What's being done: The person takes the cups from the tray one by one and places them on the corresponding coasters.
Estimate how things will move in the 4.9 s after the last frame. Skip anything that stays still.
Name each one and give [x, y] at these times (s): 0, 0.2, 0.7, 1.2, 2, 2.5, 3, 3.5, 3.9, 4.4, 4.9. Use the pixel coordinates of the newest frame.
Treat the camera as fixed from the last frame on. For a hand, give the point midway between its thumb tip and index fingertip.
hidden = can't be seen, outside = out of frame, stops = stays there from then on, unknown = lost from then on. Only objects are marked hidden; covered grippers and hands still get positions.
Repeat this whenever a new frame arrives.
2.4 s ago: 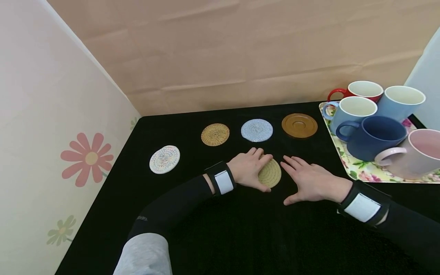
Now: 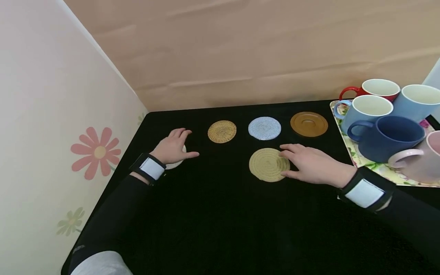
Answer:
white speckled coaster: [171, 156] [171, 155] [171, 155] [171, 155] [175, 157] [182, 159] [186, 161] [190, 163] [199, 164] [205, 166] [204, 167]
left hand: [197, 143] [182, 147] [180, 151] [180, 151] [184, 153] [192, 156] [196, 158] [201, 160] [210, 163] [212, 159] [184, 155]
right hand: [285, 167] [259, 162] [236, 165] [237, 165] unknown

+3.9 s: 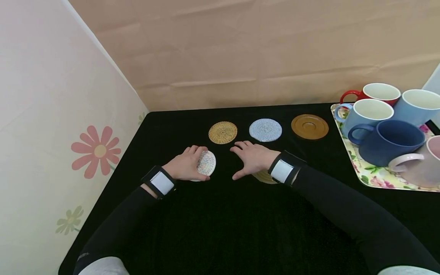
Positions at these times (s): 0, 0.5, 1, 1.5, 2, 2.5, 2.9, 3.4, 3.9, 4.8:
white speckled coaster: [200, 165] [206, 167] [205, 168] [205, 168] [209, 169] [217, 169] [220, 170] stops
left hand: [211, 164] [212, 160] [185, 155] stops
right hand: [234, 163] [223, 161] [198, 168] [198, 171] [201, 172] [209, 171] [212, 172] [214, 172] [218, 169] [311, 167]

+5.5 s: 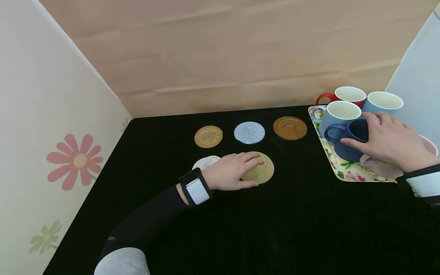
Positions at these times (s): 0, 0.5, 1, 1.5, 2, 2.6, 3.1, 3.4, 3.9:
dark blue mug: [359, 141] [358, 140] [353, 142] [351, 143] [350, 143] [351, 146] [354, 147] [349, 142] [295, 137]
left hand: [265, 174] [260, 170] [259, 168] [301, 147] [332, 132] [343, 146] [342, 148] [334, 145] [281, 141]
right hand: [362, 129] [364, 129] [359, 130] [355, 132] [353, 133] [359, 139] [364, 143] [359, 138] [331, 134]

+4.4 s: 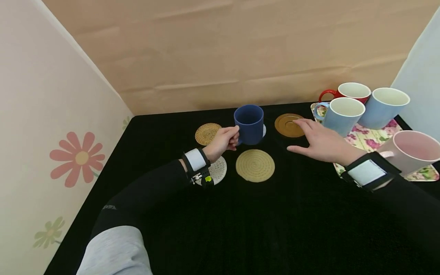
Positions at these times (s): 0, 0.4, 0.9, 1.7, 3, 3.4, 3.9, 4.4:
dark blue mug: [249, 125] [227, 124] [210, 120] [201, 123] [205, 124] stops
left hand: [239, 133] [221, 132] [209, 128] [203, 130] [209, 131] [212, 134] [207, 148] [228, 160]
right hand: [297, 134] [270, 131] [242, 132] [221, 146] [221, 146] [222, 145] [253, 153] [307, 148]

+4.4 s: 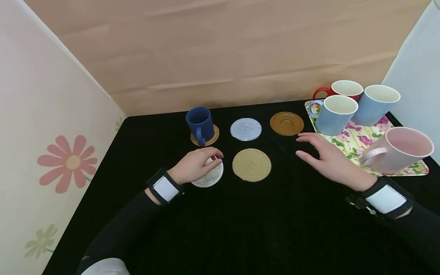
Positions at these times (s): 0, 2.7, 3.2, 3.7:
pink mug: [397, 150] hidden [385, 149] hidden
left hand: [225, 160] [244, 129] [242, 132] [243, 133]

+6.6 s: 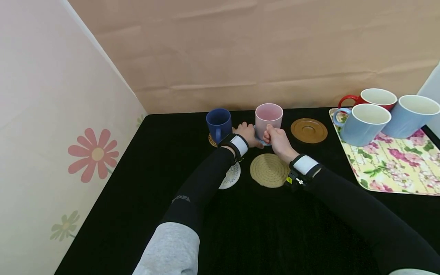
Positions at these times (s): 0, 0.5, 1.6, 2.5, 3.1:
right hand: [272, 132] [271, 133] [271, 133] [282, 136] [332, 144]

